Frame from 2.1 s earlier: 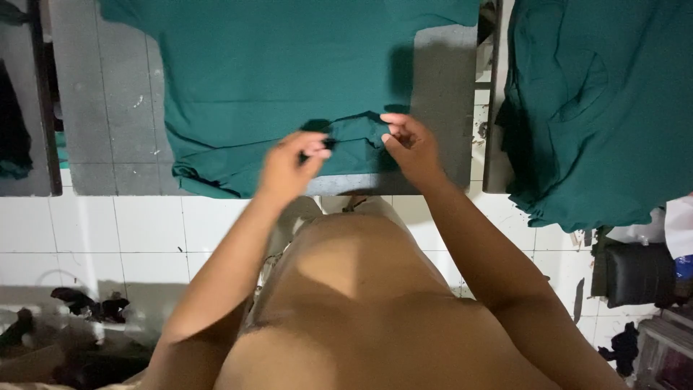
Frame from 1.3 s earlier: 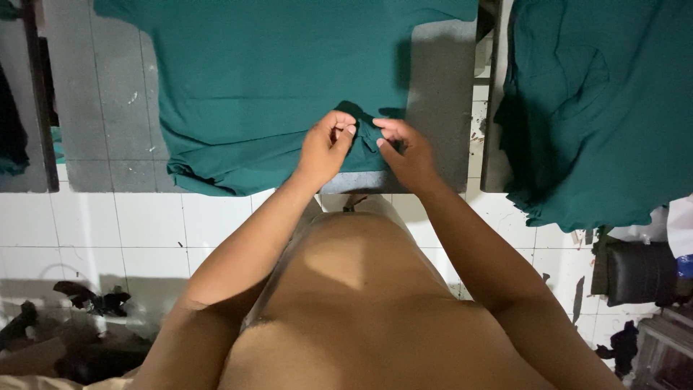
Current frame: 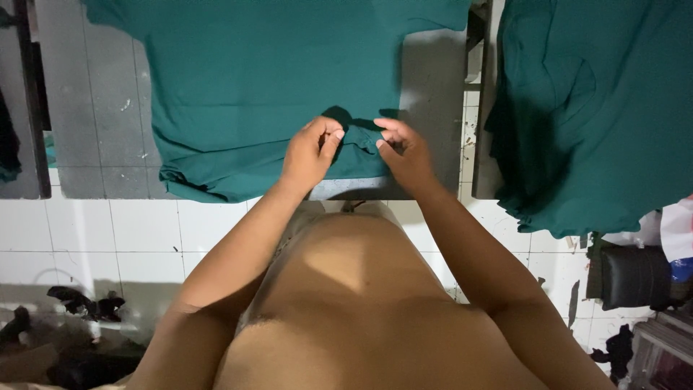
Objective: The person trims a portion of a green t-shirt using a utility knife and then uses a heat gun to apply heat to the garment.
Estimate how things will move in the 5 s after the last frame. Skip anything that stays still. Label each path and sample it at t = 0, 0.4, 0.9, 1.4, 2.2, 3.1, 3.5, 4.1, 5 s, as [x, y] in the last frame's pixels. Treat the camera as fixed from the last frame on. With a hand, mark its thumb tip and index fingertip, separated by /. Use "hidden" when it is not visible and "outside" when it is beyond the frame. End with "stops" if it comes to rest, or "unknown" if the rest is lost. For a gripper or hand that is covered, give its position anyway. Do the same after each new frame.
green t-shirt: [275, 69] [266, 61] [266, 50] [271, 38] [273, 62] [255, 71] [257, 61] [278, 72] [272, 71]
red utility knife: hidden hidden hidden outside [379, 158] [357, 165] [363, 147] [378, 147] [364, 153]
left hand: [340, 131]/[339, 129] [361, 130]/[362, 130] [350, 119]/[353, 122] [345, 110]/[346, 119] [343, 131]/[346, 131] [330, 134]/[335, 137] [326, 126]/[327, 127] [358, 134]/[359, 109] [343, 123]/[341, 130]
right hand: [379, 143]/[376, 122] [375, 139]/[370, 119] [396, 12]/[399, 11] outside [376, 161]/[372, 146] [364, 155]/[351, 157] [365, 136]/[359, 138] [389, 134]/[371, 140] [357, 141]/[356, 148]

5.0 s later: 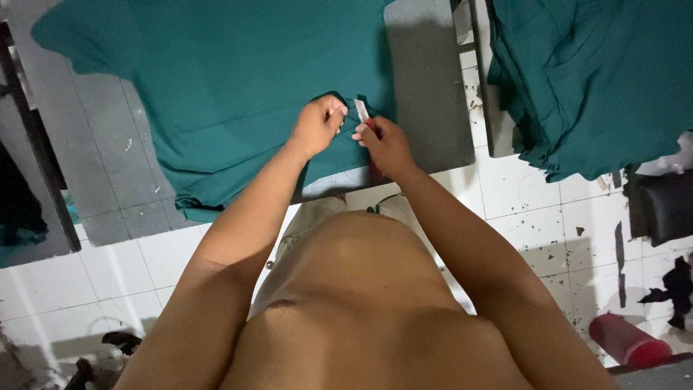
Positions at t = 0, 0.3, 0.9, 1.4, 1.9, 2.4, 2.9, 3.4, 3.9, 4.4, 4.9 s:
left hand: [342, 109]/[342, 117] [333, 111]/[334, 108] [349, 113]/[344, 117] [329, 114]/[324, 116] [347, 111]/[344, 111] [335, 109]/[331, 112] [341, 111]/[335, 111] [350, 31]/[366, 21] [352, 111]/[362, 88] [350, 107]/[347, 107] [345, 105]/[343, 106]
right hand: [360, 124]/[361, 131] [364, 122]/[358, 126] [368, 119]/[362, 127] [369, 118]/[361, 126] [370, 118]/[362, 126] [371, 118]/[364, 125] [370, 117]/[363, 125] [376, 114]/[364, 121] [377, 113]/[367, 118] [372, 117]/[364, 121] [357, 129]/[361, 139]

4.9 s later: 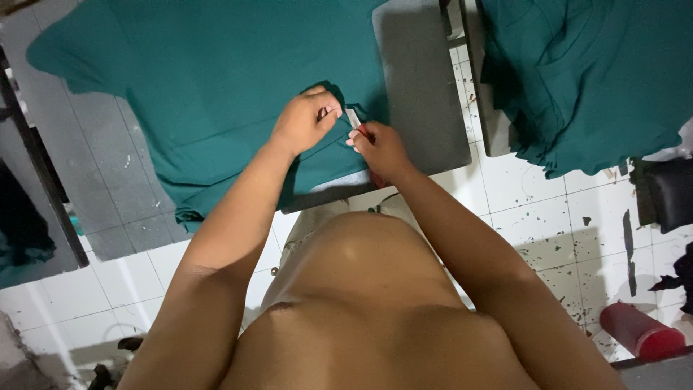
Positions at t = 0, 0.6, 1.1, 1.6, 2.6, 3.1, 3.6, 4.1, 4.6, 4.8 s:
green t-shirt: [251, 85] [252, 84] [251, 85] [249, 87] [250, 79] [249, 84] [253, 79] stops
red utility knife: [365, 139] [353, 153] [349, 150] [346, 155] [377, 138] stops
left hand: [337, 111]/[335, 112] [334, 122]/[331, 123] [319, 122]/[318, 125] [323, 123]/[324, 125] [340, 96]/[348, 94] [362, 113]/[364, 105] [348, 100]/[348, 100] [355, 107]/[354, 107] [348, 100]/[346, 103] [358, 116]/[360, 102]
right hand: [351, 134]/[355, 144] [340, 145]/[352, 151] [341, 139]/[347, 149] [336, 141]/[344, 152] [380, 118]/[369, 132] [383, 117]/[369, 129] [381, 117]/[366, 124] [378, 116]/[365, 122] stops

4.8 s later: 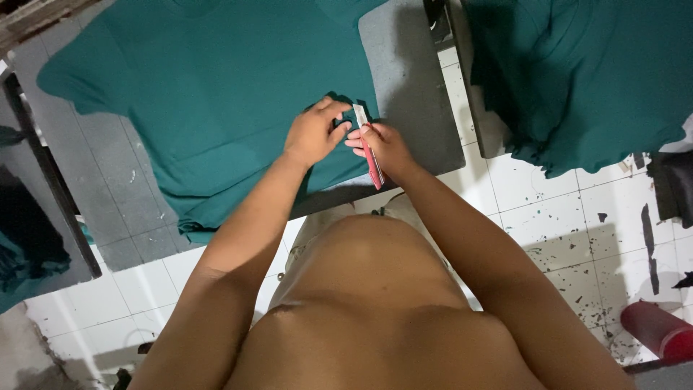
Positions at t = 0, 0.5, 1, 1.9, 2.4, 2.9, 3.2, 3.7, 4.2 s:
left hand: [347, 124]/[348, 111] [338, 113]/[340, 110] [345, 117]/[345, 117] [343, 117]/[344, 117] [342, 130]/[339, 130] [347, 127]/[346, 113] [345, 125]/[344, 122] [342, 120]/[339, 121] [337, 117]/[339, 112]

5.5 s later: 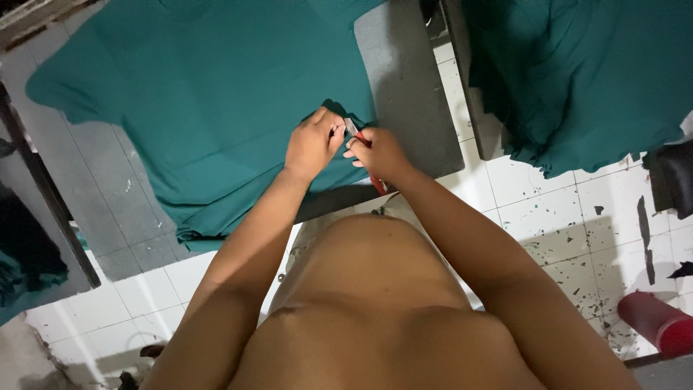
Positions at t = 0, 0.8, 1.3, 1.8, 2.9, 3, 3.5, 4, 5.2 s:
green t-shirt: [244, 100] [243, 100] [242, 100] [243, 99] [244, 103] [244, 103] [249, 107] [254, 119] [261, 147]
red utility knife: [363, 149] [358, 156] [359, 158] [388, 153] [428, 80] [411, 75] [405, 89] stops
left hand: [342, 127]/[337, 129] [340, 128]/[331, 130] [332, 92]/[333, 91] [342, 94]/[346, 87] [264, 181]/[258, 169] [255, 191]/[250, 183] [204, 217]/[188, 206] [206, 246]/[196, 235] [207, 304]/[204, 311]
right hand: [345, 143]/[352, 155] [341, 147]/[355, 158] [346, 153]/[354, 160] [388, 133]/[372, 144] [417, 88]/[433, 58] [401, 88]/[413, 53] [349, 134]/[346, 112] [380, 158]/[378, 146] [422, 232]/[428, 247]

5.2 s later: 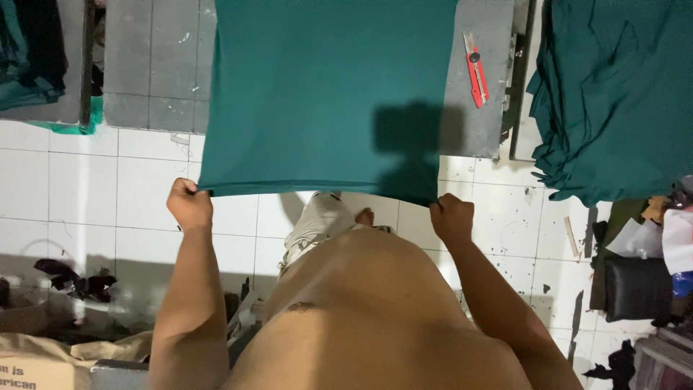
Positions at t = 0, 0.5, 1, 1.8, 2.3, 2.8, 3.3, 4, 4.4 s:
green t-shirt: [330, 65] [333, 59] [334, 60] [333, 60] [333, 55] [334, 26] stops
red utility knife: [475, 71] [475, 71] [475, 71] [475, 71] [475, 71] [475, 71] [480, 45] [493, 72] [493, 72]
left hand: [197, 193]/[194, 194] [202, 196]/[201, 200] [207, 188]/[209, 178] [203, 195]/[206, 186] [215, 188]/[219, 180] [223, 246]/[220, 241] [273, 193]/[276, 190] [262, 201]/[260, 199] [274, 188]/[272, 188]
right hand: [437, 202]/[441, 214] [435, 201]/[437, 195] [439, 194]/[437, 202] [433, 207]/[424, 204] [422, 202]/[413, 198] [454, 109]/[457, 95] [471, 56]/[479, 41] [460, 25]/[462, 20] [458, 15]/[461, 8]

